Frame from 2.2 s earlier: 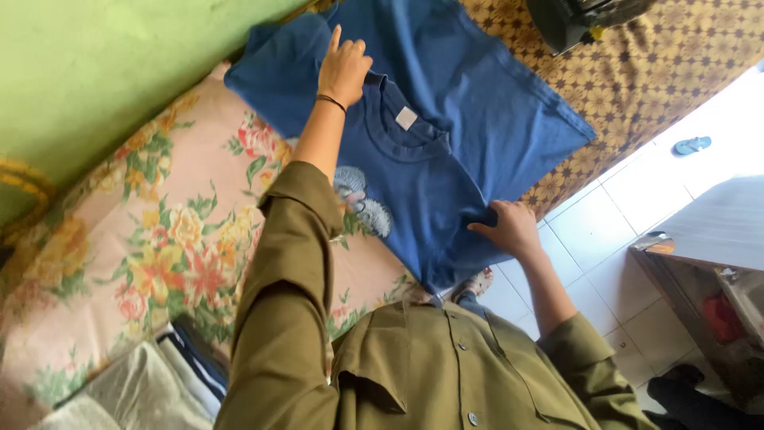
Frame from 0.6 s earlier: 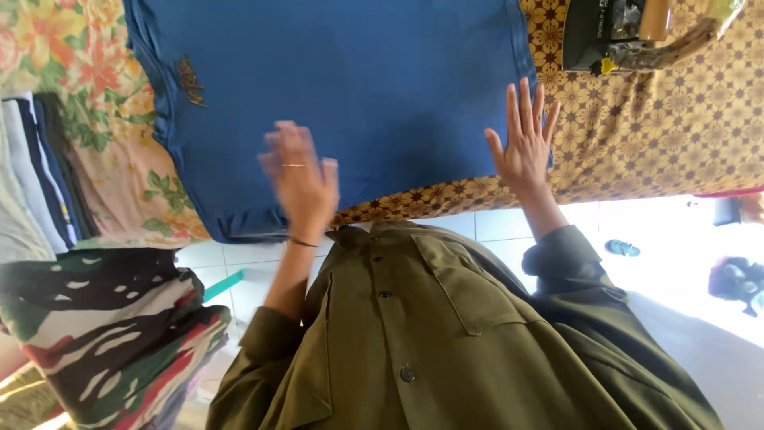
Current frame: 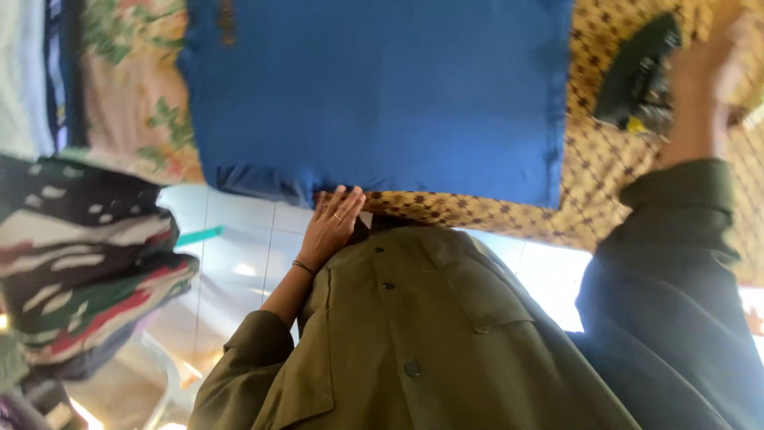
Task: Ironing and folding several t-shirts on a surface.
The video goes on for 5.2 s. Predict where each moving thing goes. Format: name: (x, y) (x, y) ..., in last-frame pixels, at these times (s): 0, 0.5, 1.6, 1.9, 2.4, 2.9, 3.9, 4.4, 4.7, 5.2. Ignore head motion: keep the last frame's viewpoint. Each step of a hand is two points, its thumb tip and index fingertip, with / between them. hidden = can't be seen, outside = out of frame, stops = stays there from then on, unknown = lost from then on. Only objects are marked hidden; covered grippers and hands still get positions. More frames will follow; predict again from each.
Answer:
blue t-shirt: (376, 66) (376, 66) (384, 108) (389, 106) (398, 108) (397, 103) (385, 93) (385, 82) (396, 109) (388, 95)
black iron with wooden handle: (657, 78) hidden (547, 217) (494, 209) (298, 158) (559, 133) (243, 3) (535, 41) (639, 96) (628, 61)
left hand: (355, 221)/(360, 196) (215, 222)/(203, 217) (220, 208)/(226, 214) (223, 208)/(230, 214) (229, 213)/(233, 217) (234, 212)/(237, 216) (240, 230)/(243, 236) (240, 224)/(240, 229) (233, 221)/(232, 224) (227, 217)/(234, 215)

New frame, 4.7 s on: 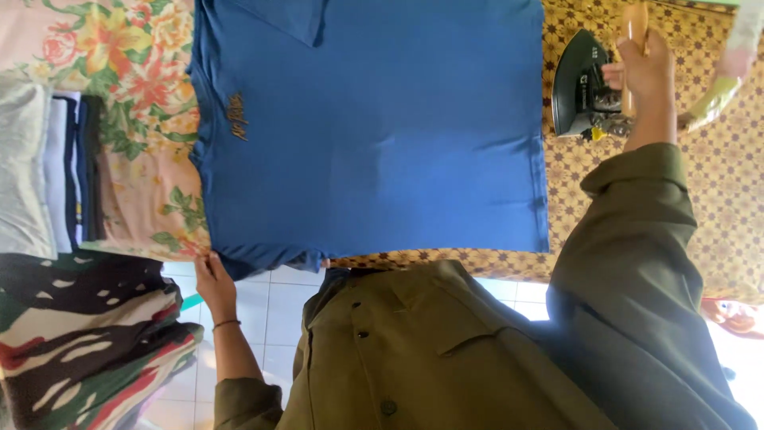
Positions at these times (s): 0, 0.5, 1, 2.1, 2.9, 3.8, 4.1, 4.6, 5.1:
blue t-shirt: (370, 119) (361, 106) (382, 98) (373, 49) (377, 96) (364, 113) (374, 113) (406, 89) (412, 91)
black iron with wooden handle: (594, 84) (626, 10) stops
left hand: (213, 252)/(213, 256) (207, 249)/(213, 246) (206, 251)/(209, 243) (198, 130)/(186, 130) (196, 210)/(176, 193) (208, 182)/(214, 177) (198, 199)/(162, 186) (284, 112)/(274, 92) outside
right hand: (622, 38)/(633, 30) (520, 183)/(536, 154) (559, 187)/(568, 193) (528, 116)/(545, 122) (536, 188)/(540, 174) (279, 203)/(266, 196) (288, 220)/(266, 199) (422, 73)/(425, 44) (542, 6)/outside

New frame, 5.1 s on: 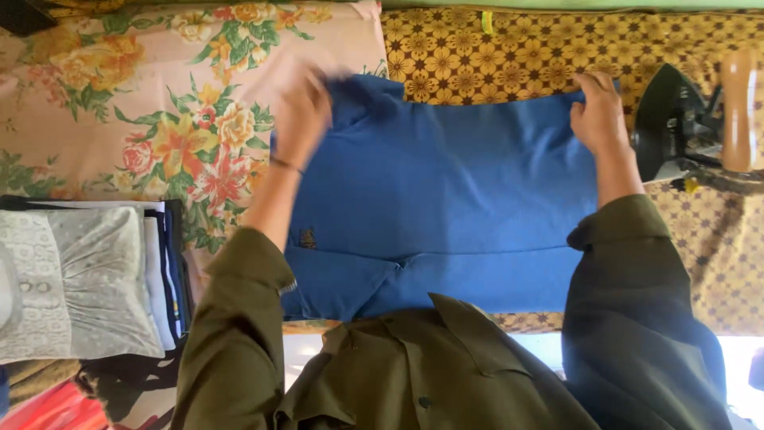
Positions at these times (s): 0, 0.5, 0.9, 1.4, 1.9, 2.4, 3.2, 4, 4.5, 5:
blue t-shirt: (442, 203) (437, 193) (431, 202) (454, 218) (452, 227) (459, 233) (462, 235) (468, 230) (461, 231) (490, 238)
left hand: (322, 89)/(319, 79) (287, 84)/(270, 84) (255, 168)/(246, 172) (286, 214)/(280, 231) (274, 207)/(272, 201) (284, 207)/(286, 218) (297, 185)/(285, 194) (292, 208)/(284, 211) (285, 187)/(274, 180) (365, 191)/(354, 162)
right hand: (578, 99)/(577, 76) (584, 93)/(583, 83) (611, 161)/(606, 158) (460, 194)/(464, 184) (356, 174)/(371, 155) (377, 198)/(393, 186) (361, 236)/(356, 220) (369, 205)/(386, 194) (373, 191)/(385, 179) (463, 202)/(466, 182)

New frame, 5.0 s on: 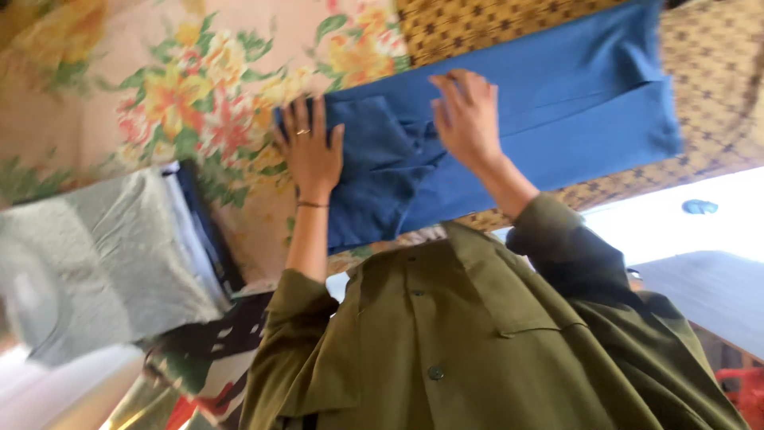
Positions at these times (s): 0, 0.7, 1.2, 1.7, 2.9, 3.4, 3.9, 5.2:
blue t-shirt: (477, 131) (475, 130) (459, 142) stops
black iron with wooden handle: (590, 6) (590, 6) (590, 6) (590, 6) (316, 200) (324, 200) (384, 264) outside
left hand: (338, 123)/(316, 94) (453, 131)/(441, 136) (492, 93)/(472, 60) (368, 140)/(330, 143) (350, 228)/(330, 212) (316, 270)/(309, 254) (298, 311)/(292, 292) (515, 62)/(486, 33)
right hand: (439, 101)/(437, 76) (681, 36)/(673, 30) (568, 56)/(583, 3) outside (309, 159)/(337, 148) (327, 184)/(349, 161) (390, 281)/(402, 253) outside

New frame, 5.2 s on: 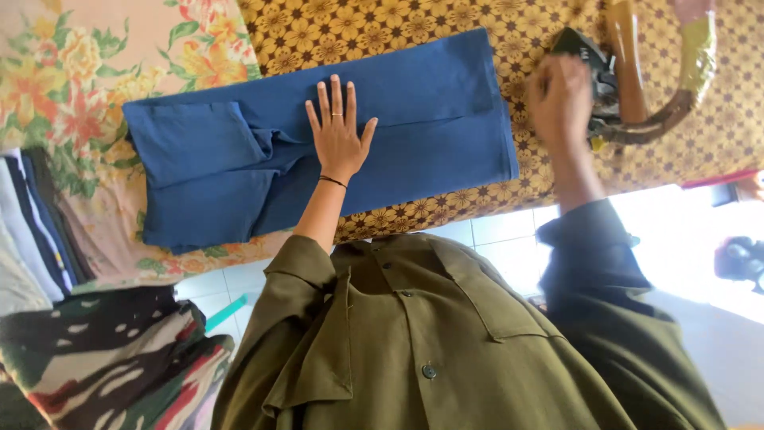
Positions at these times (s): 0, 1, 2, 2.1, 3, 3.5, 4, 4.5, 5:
blue t-shirt: (322, 141) (237, 174) (233, 195) (233, 195) (261, 103) (362, 93) (368, 153) stops
black iron with wooden handle: (597, 84) (597, 84) (597, 84) (597, 84) (597, 84) (597, 84) (597, 84) (527, 133) (310, 167)
left hand: (375, 117)/(349, 82) (154, 147)/(191, 100) (162, 184)/(132, 146) (204, 168)/(168, 131) outside (264, 172)/(271, 164) (330, 224)/(330, 210) (346, 257)/(328, 226) (313, 284)/(306, 258)
right hand: (540, 77)/(551, 71) (189, 227)/(177, 171) (290, 139)/(315, 89) (294, 123)/(320, 79) (331, 190)/(343, 183) (439, 183)/(437, 180) (560, 124)/(578, 109) (527, 97)/(555, 84) (284, 148)/(323, 133)

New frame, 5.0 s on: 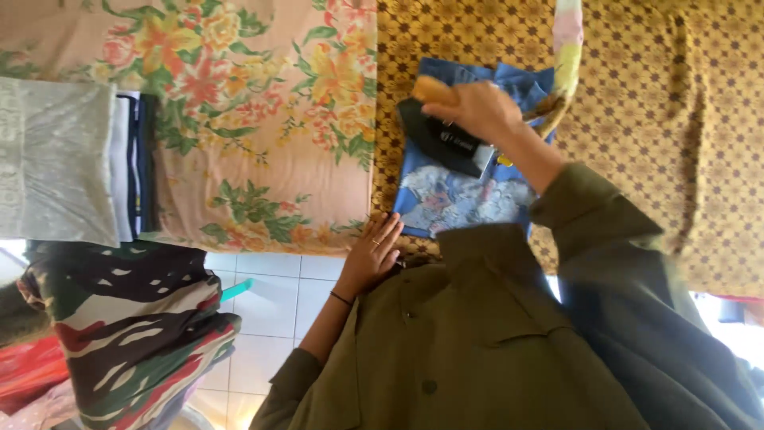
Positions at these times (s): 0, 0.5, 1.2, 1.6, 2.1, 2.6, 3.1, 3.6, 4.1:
blue t-shirt: (472, 155) (472, 155) (472, 155) (472, 155) (502, 149) (508, 162) (173, 263) (46, 237) (37, 255)
black iron with wooden handle: (448, 131) (464, 88) (598, 103) (662, 110) (683, 113) (683, 113) hidden hidden hidden
left hand: (399, 249)/(402, 221) (389, 243)/(394, 217) (393, 234)/(401, 215) (417, 184)/(410, 169) (439, 173)/(422, 167) (435, 163)/(420, 154) (95, 357)/(103, 344) (98, 305)/(81, 298) (91, 321)/(70, 324)
right hand: (430, 107)/(463, 107) (445, 82)/(476, 62) unknown

